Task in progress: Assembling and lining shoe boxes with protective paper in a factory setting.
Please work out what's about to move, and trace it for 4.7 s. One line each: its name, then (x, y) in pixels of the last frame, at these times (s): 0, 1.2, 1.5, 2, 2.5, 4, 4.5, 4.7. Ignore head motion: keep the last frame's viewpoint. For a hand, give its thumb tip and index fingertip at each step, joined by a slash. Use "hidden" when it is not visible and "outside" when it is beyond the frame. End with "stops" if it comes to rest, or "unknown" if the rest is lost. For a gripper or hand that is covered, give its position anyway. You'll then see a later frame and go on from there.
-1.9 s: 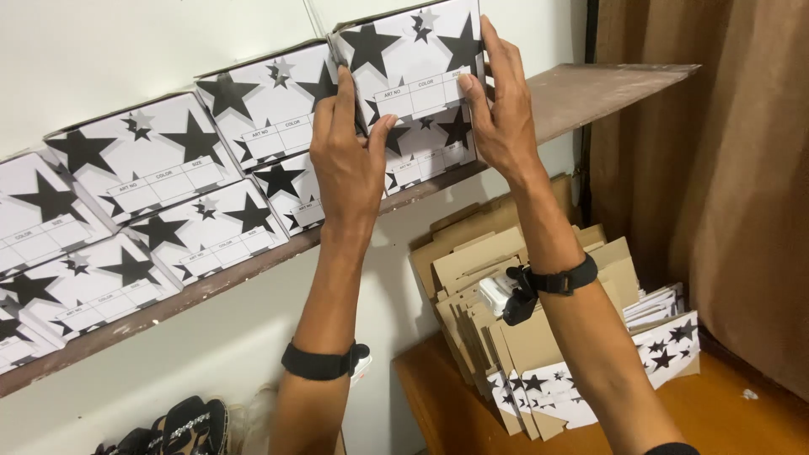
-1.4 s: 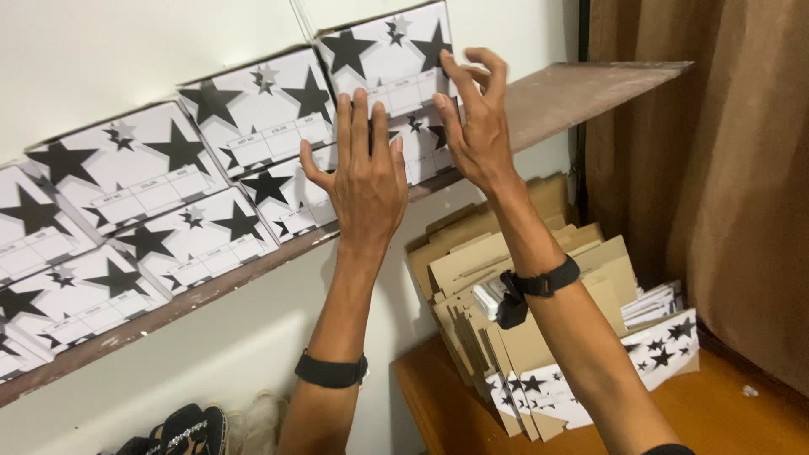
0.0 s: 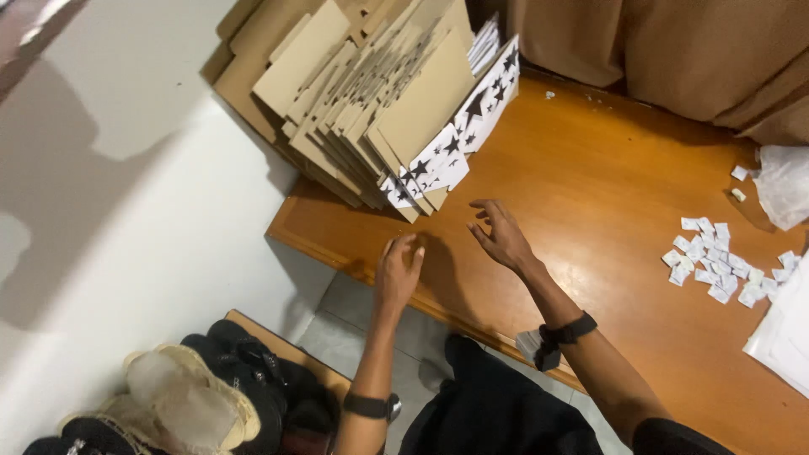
foldable star-patterned cardboard shoe box: (442, 124) (524, 58) (541, 171) (620, 222) (755, 302) (779, 292) (754, 287) (755, 289)
left hand: (422, 250)/(414, 236) (437, 215)/(434, 211) (464, 263)/(467, 245) (545, 293)/(547, 276) (622, 291)/(611, 296) (618, 265)/(613, 228) (605, 276)/(604, 237) (612, 274)/(613, 236)
right hand: (468, 225)/(474, 204) (517, 129)/(522, 122) (567, 152)/(568, 146) (653, 255)/(711, 212) (687, 361)/(699, 340) (729, 267)/(724, 267) (679, 253)/(694, 234) (646, 269)/(671, 242)

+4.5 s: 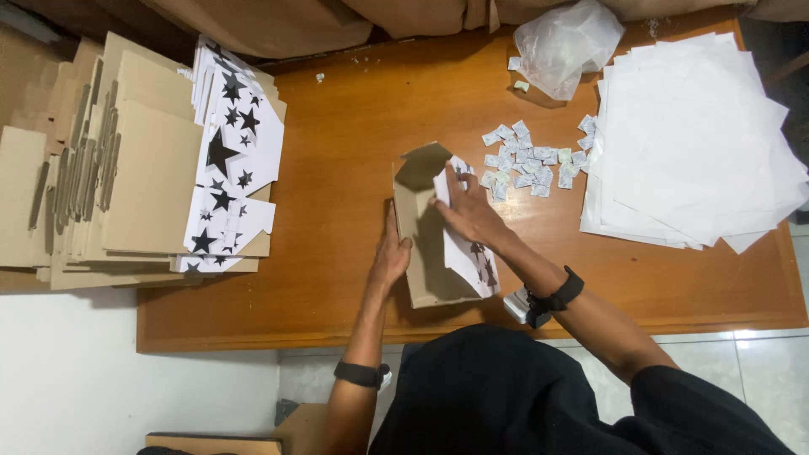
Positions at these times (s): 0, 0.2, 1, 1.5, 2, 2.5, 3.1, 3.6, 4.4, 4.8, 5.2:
left hand: (409, 241)/(391, 205) (406, 241)/(389, 206) (434, 245)/(406, 199) (437, 237)/(416, 199) (438, 236)/(415, 202) (442, 236)/(419, 199) (441, 238)/(419, 203) stops
right hand: (435, 197)/(452, 163) (427, 221)/(445, 178) (434, 224)/(452, 154) (448, 229)/(462, 189) (459, 293)/(456, 244) (460, 261)/(471, 255) (457, 256)/(467, 250) (450, 264)/(468, 218) (450, 187)/(432, 188) (457, 205)/(435, 195) (455, 213)/(459, 184)

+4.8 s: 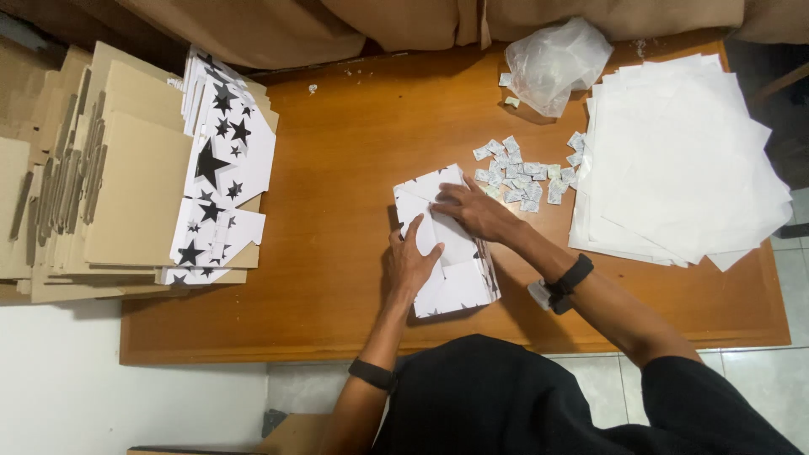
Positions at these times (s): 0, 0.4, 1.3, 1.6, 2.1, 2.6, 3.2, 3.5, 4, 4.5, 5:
foldable star-patterned cardboard shoe box: (446, 243) (448, 244) (438, 226) (413, 217) (410, 228) (422, 226) (415, 228) (419, 235) (416, 227) (424, 223) (424, 223)
left hand: (441, 247)/(419, 215) (442, 249)/(418, 217) (423, 248)/(364, 227) (407, 267)/(359, 247) (337, 279)/(322, 261) (395, 289)/(349, 246) (369, 263)/(350, 238) (382, 256)/(369, 237) (386, 247)/(370, 236) (391, 246)/(372, 226) (389, 242)/(374, 223)
right hand: (455, 217)/(434, 207) (453, 226)/(457, 196) (489, 248)/(491, 244) (471, 244)/(483, 219) (467, 258)/(477, 227) (477, 270)/(491, 204) (488, 263)/(478, 195) (468, 255)/(477, 210) (452, 251)/(473, 204) (473, 257)/(483, 212) (460, 237)/(480, 209)

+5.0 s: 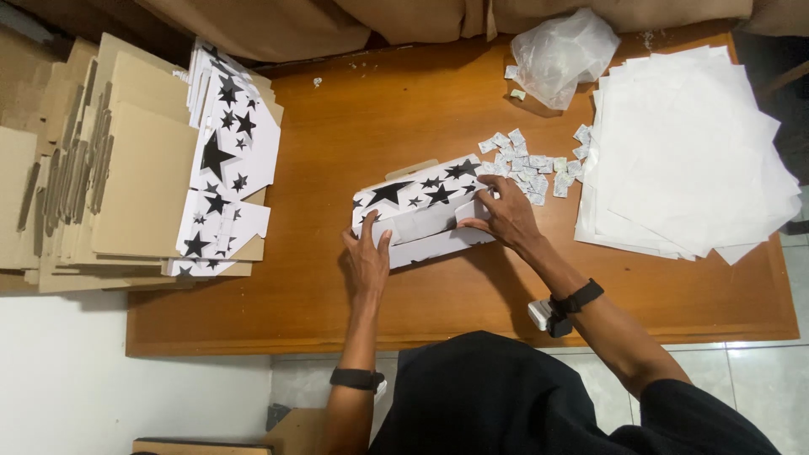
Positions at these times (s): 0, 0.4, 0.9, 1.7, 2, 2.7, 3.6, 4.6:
foldable star-patterned cardboard shoe box: (423, 212) (429, 218) (428, 216) (427, 219) (425, 215) (407, 212) (411, 207) (412, 214)
left hand: (389, 231)/(374, 212) (384, 226)/(374, 208) (388, 220)/(377, 200) (389, 235)/(375, 219) (386, 240)/(372, 230) (403, 281)/(359, 262) (390, 264)/(336, 232) (393, 260)/(358, 246)
right hand: (460, 227)/(480, 198) (461, 230)/(474, 203) (458, 222)/(473, 189) (466, 201)/(500, 163) (469, 220)/(488, 213) (475, 255)/(489, 219) (480, 267)/(483, 181) (462, 237)/(476, 202)

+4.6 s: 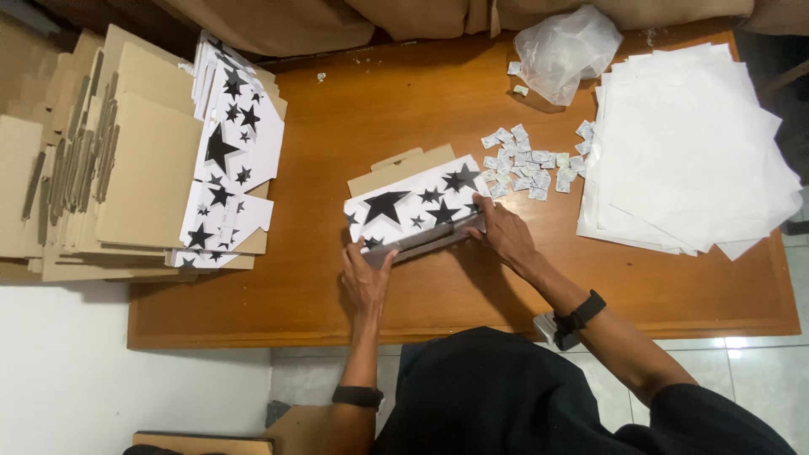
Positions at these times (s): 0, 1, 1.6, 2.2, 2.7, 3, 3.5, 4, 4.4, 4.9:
foldable star-patterned cardboard shoe box: (416, 206) (427, 220) (428, 225) (426, 228) (430, 220) (435, 217) (452, 220) (458, 216) stops
left hand: (397, 252)/(362, 238) (393, 262)/(376, 264) (417, 299)/(376, 272) (412, 290)/(378, 265) (403, 290)/(385, 268) (408, 288)/(388, 264) (411, 290)/(395, 266) (436, 275)/(417, 245) (610, 251)/(600, 213) (679, 189)/(664, 164)
right hand: (466, 230)/(480, 195) (475, 238)/(496, 219) (490, 277)/(500, 227) (491, 284)/(505, 226) (490, 268)/(506, 224) (492, 262)/(507, 223) (503, 275)/(526, 240) (542, 271)/(577, 239) (687, 253)/(726, 230) (767, 198)/(784, 184)

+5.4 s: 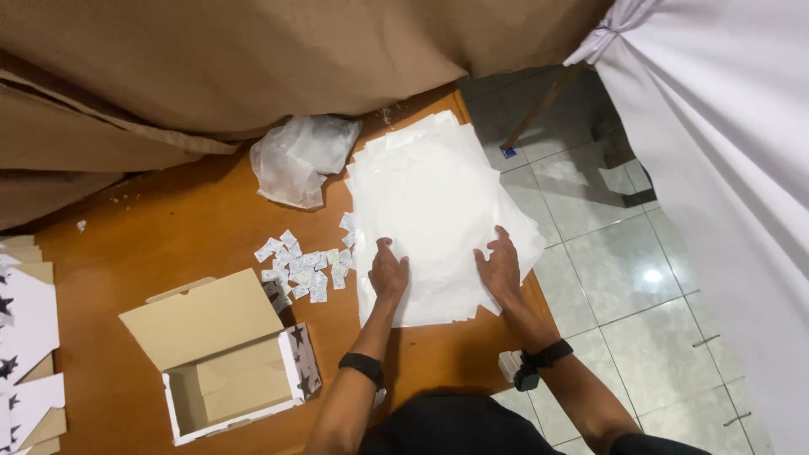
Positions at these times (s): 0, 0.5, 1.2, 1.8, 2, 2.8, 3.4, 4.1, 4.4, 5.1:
white tissue paper sheet: (434, 221) (426, 235) (308, 376) (270, 451) (266, 442) (229, 369) (203, 368) (251, 361) (267, 355) (276, 347)
left hand: (406, 260)/(390, 244) (369, 283)/(366, 272) outside outside outside (129, 400)/(106, 385) (153, 397)/(135, 375) (225, 393)/(215, 354) (239, 389)/(227, 345) (243, 358)/(243, 338)
right hand: (475, 252)/(499, 227) (466, 257)/(491, 230) (347, 356)/(343, 342) (285, 407)/(282, 397) (278, 393)/(274, 384) (274, 339)/(290, 333) (231, 371)/(223, 347) (252, 381)/(243, 338) (283, 362)/(268, 325) (285, 354)/(279, 326)

